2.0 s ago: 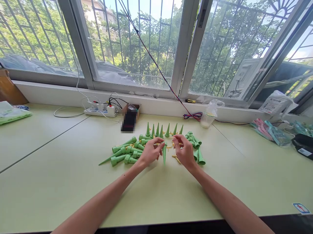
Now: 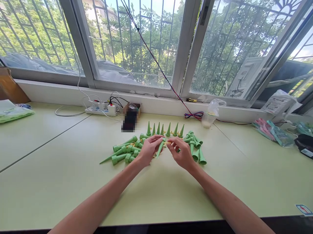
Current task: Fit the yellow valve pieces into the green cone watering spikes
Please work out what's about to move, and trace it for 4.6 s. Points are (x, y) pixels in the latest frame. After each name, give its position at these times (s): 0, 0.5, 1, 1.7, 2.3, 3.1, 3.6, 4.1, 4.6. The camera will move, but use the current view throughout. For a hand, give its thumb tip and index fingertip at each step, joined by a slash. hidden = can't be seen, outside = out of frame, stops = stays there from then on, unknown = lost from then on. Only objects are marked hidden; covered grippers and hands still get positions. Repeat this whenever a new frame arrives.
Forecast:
left hand: (164, 138)/(165, 138) (166, 140)/(166, 142) (167, 142)/(168, 146) (167, 142)/(168, 145) (166, 140)/(165, 142) (163, 138)/(163, 141) stops
right hand: (169, 145)/(167, 144) (166, 148)/(165, 146) (165, 148)/(166, 150) (166, 148)/(166, 151) (167, 147)/(163, 145) (167, 147)/(165, 145) stops

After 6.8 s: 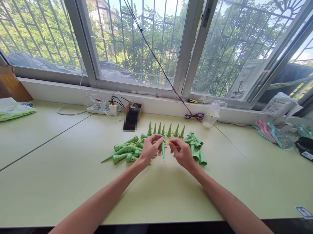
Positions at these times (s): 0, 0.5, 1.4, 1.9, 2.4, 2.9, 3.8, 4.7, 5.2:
left hand: (165, 138)/(164, 140) (165, 138)/(165, 140) (171, 145)/(168, 138) (170, 147)/(170, 141) stops
right hand: (170, 143)/(168, 145) (170, 144)/(169, 146) (171, 142)/(171, 146) (171, 142)/(172, 147) (173, 140)/(174, 150) (173, 140)/(175, 152) (172, 142)/(173, 149) (173, 141)/(173, 151) (170, 143)/(171, 149)

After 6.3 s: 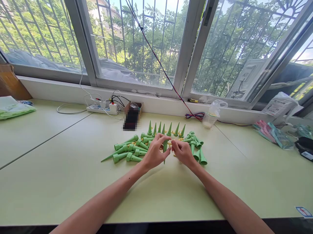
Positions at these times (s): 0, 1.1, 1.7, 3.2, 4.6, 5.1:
right hand: (172, 141)/(174, 152) (171, 142)/(173, 150) (171, 142)/(172, 150) (171, 143)/(171, 149) (170, 143)/(170, 145) (171, 142)/(173, 149)

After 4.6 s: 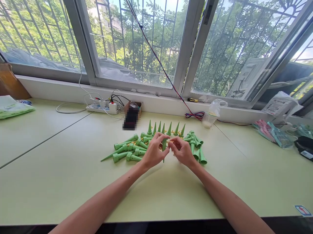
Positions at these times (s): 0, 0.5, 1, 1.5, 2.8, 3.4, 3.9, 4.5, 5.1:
right hand: (169, 143)/(170, 144) (171, 141)/(172, 149) (172, 140)/(173, 151) (170, 142)/(171, 148) stops

